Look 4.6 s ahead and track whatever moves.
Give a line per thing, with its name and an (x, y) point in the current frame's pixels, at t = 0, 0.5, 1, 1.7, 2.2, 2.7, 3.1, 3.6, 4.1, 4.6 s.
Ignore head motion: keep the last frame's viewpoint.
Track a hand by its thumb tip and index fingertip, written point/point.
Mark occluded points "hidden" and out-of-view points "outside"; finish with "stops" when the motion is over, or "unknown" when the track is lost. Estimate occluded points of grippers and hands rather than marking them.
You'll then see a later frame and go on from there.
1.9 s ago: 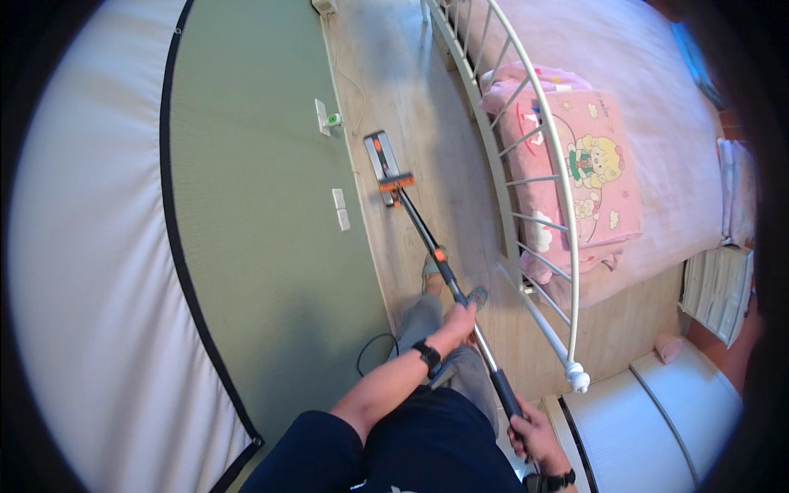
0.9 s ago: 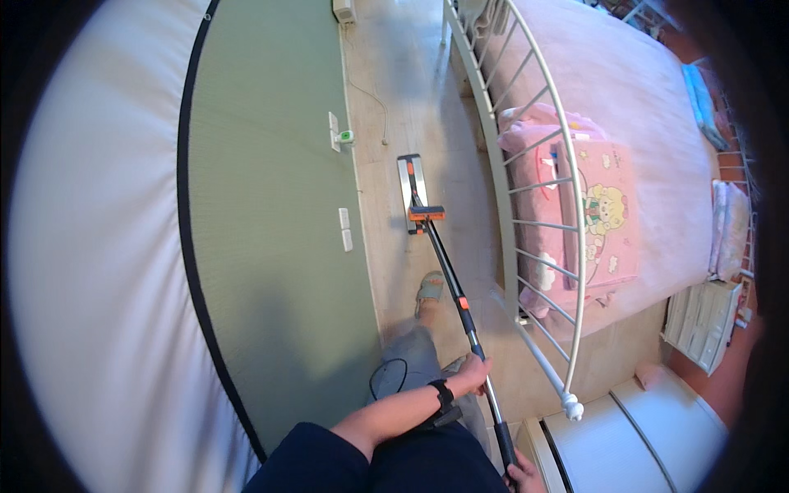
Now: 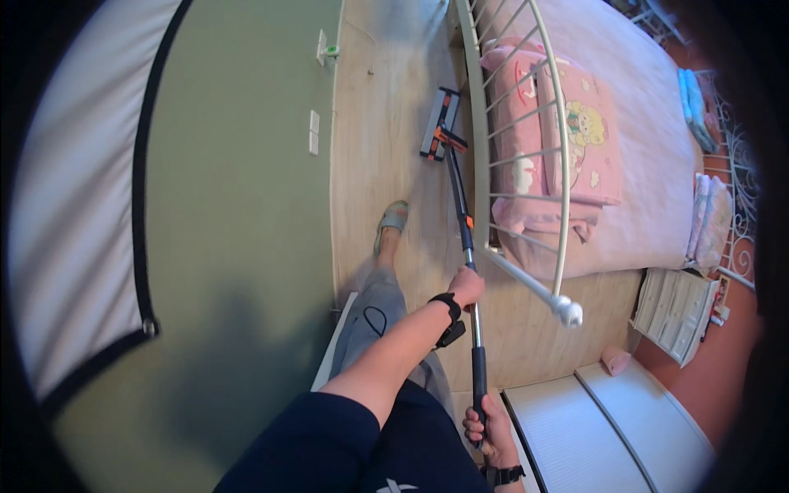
flat mop with orange accents: (467, 224) (467, 242) (472, 284) (482, 298) (494, 296) (489, 327) (482, 343) (466, 261) (418, 230) (431, 351)
left hand: (478, 277)/(466, 276) (474, 284)/(468, 287) (478, 333)/(469, 326) (497, 349)/(490, 342) (511, 333)/(505, 328) (494, 357)/(486, 352) (491, 374)/(485, 371) (475, 299)/(468, 302) (426, 263)/(422, 273) (448, 366)/(444, 370)
right hand: (487, 391)/(477, 390) (472, 398)/(463, 398) (482, 438)/(464, 433) (510, 447)/(495, 444) (529, 430)/(515, 430) (507, 451)/(491, 455) (514, 464)/(495, 470) (497, 405)/(478, 410) (450, 374)/(441, 382) (484, 457)/(476, 460)

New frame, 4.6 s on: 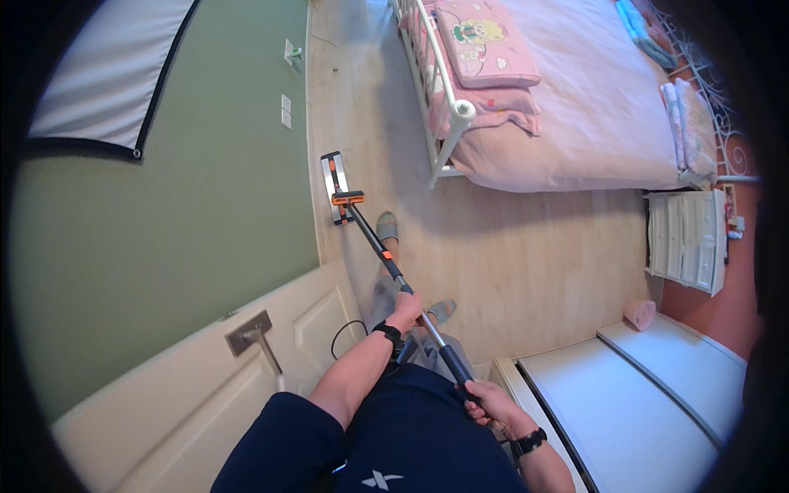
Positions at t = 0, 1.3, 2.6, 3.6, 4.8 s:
flat mop with orange accents: (386, 255) (384, 202) (508, 334) (558, 354) (570, 391)
left hand: (421, 290)/(419, 300) (407, 247)/(404, 256) (489, 347)/(486, 356) (526, 352)/(511, 356) unknown
right hand: (467, 382)/(459, 390) (440, 335)/(422, 343) (512, 476)/(509, 462) (520, 470)/(517, 451) (528, 458)/(524, 459)

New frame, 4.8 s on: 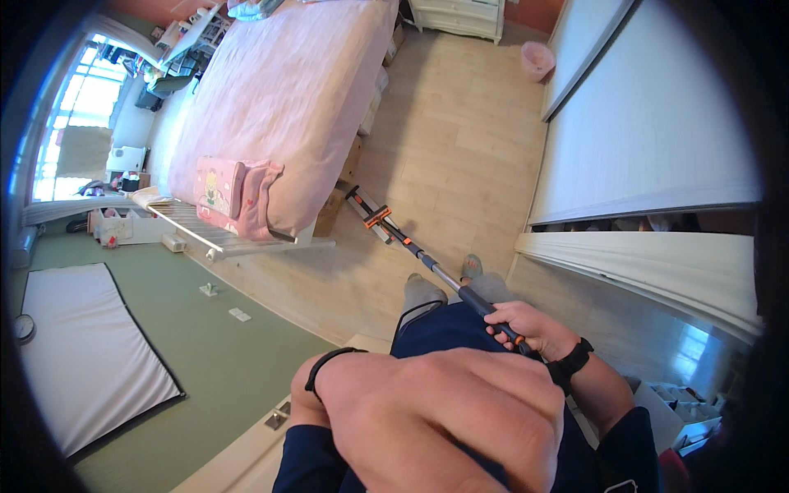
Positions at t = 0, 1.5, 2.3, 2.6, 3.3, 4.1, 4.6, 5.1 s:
flat mop with orange accents: (408, 243) (508, 21) (516, 15) (507, 14) (514, 6) (503, 6) stops
left hand: outside (503, 75)/(503, 92) (513, 49)/(510, 55) (501, 41)/(498, 48) (505, 34)/(499, 39) (490, 38)/(486, 42) (484, 39)/(476, 43) (483, 33)/(476, 38)
right hand: (486, 316)/(489, 320) (520, 70)/(517, 74) (514, 24)/(510, 26) (488, 16)/(486, 22) (475, 1)/(474, 4) outside (448, 1)/outside outside

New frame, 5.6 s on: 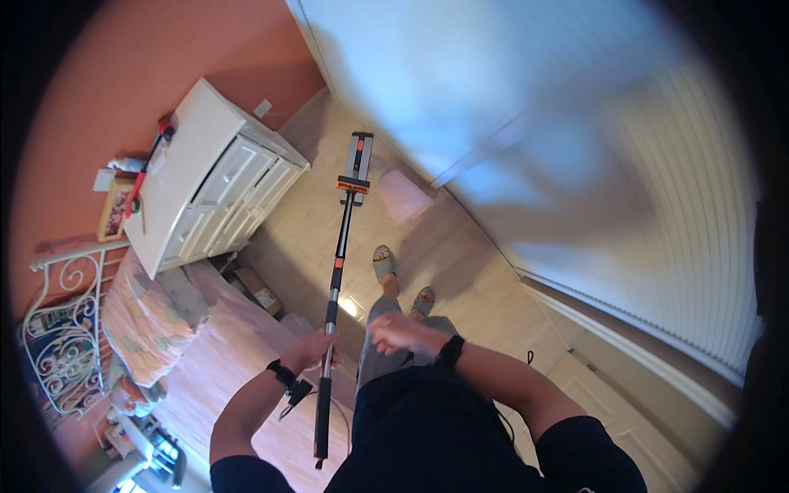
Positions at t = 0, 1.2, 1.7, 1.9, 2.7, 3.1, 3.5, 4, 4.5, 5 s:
flat mop with orange accents: (338, 264) (368, 340) (356, 323) (355, 301) (380, 267) (439, 272) (426, 240) (382, 202) (438, 297) (370, 203)
small pink waste bin: (403, 197) (409, 211) (445, 211) stops
left hand: (338, 333)/(337, 338) (377, 386)/(375, 392) (352, 374)/(366, 383) (351, 366)/(363, 372) (377, 336)/(391, 332) (450, 278)/(455, 291) (447, 271)/(447, 282) (404, 234)/(408, 247) (465, 328)/(464, 337) (400, 235)/(403, 246)
right hand: (374, 330)/(373, 335) (441, 219)/(440, 214) (464, 237)/(467, 245) (459, 252)/(461, 259) (387, 380)/(382, 394) (508, 385)/(505, 389) (483, 397)/(481, 388) (444, 336)/(436, 333) (509, 426)/(501, 416) (443, 334)/(434, 328)

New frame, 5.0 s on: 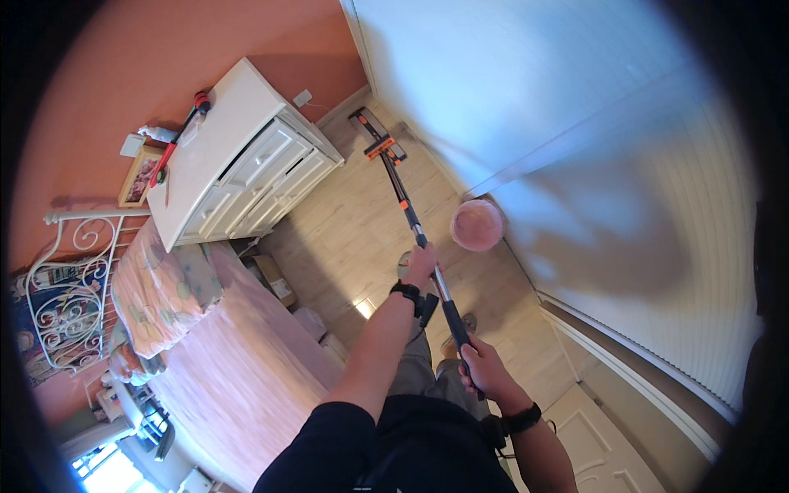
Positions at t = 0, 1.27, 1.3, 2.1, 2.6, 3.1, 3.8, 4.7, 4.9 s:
flat mop with orange accents: (404, 205) (395, 223) (400, 231) (411, 317) (371, 266) (359, 294) (370, 318) (362, 326) (359, 321)
left hand: (431, 242)/(431, 254) (430, 260)/(430, 269) (435, 269)/(435, 277) (435, 337)/(431, 342) (396, 302)/(390, 308) (389, 327)/(385, 331) (410, 349)/(403, 353) (405, 353)/(395, 356) (402, 346)/(390, 350)
right hand: (464, 349)/(455, 342) (460, 369)/(456, 356) (466, 380)/(462, 365) (484, 438)/(474, 432) (427, 395)/(423, 383) (429, 414)/(424, 402) (452, 435)/(448, 426) (459, 435)/(453, 430) (457, 427)/(450, 428)

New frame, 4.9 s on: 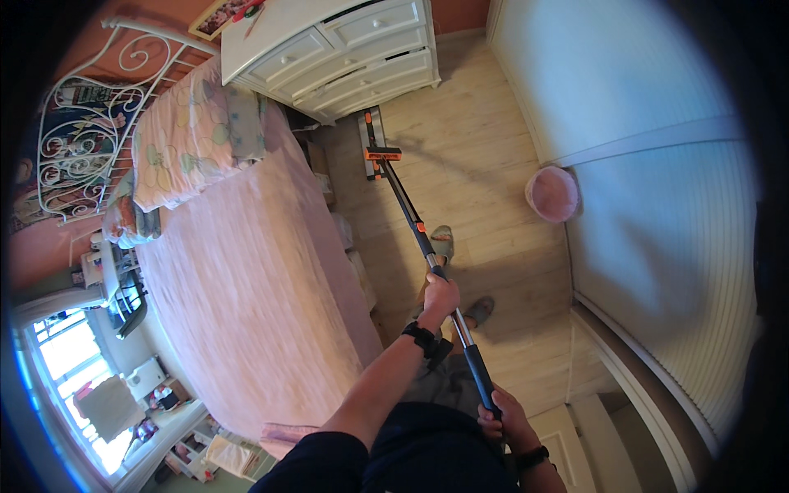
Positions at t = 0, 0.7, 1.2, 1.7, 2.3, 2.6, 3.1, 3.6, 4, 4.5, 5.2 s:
flat mop with orange accents: (420, 228) (434, 231) (414, 242) (390, 230) (373, 218) (367, 221) (395, 232) (403, 234) (423, 245) (427, 252) (490, 305)
left hand: (450, 280)/(433, 281) (468, 286)/(460, 291) (445, 280)/(449, 286) (425, 263)/(427, 271) (413, 254)/(406, 259) (402, 258)/(394, 263) (439, 267)/(439, 273) (453, 270)/(449, 280) (477, 282)/(470, 290) (475, 270)/(476, 279) (531, 330)/(524, 337)
right hand: (495, 392)/(485, 391) (497, 411)/(497, 388) (483, 410)/(496, 382) (475, 387)/(470, 366) (466, 364)/(455, 352) (447, 369)/(436, 358) (492, 381)/(482, 376) (495, 392)/(495, 366) (528, 407)/(539, 376) (532, 390)/(538, 361) (575, 428)/(574, 414)

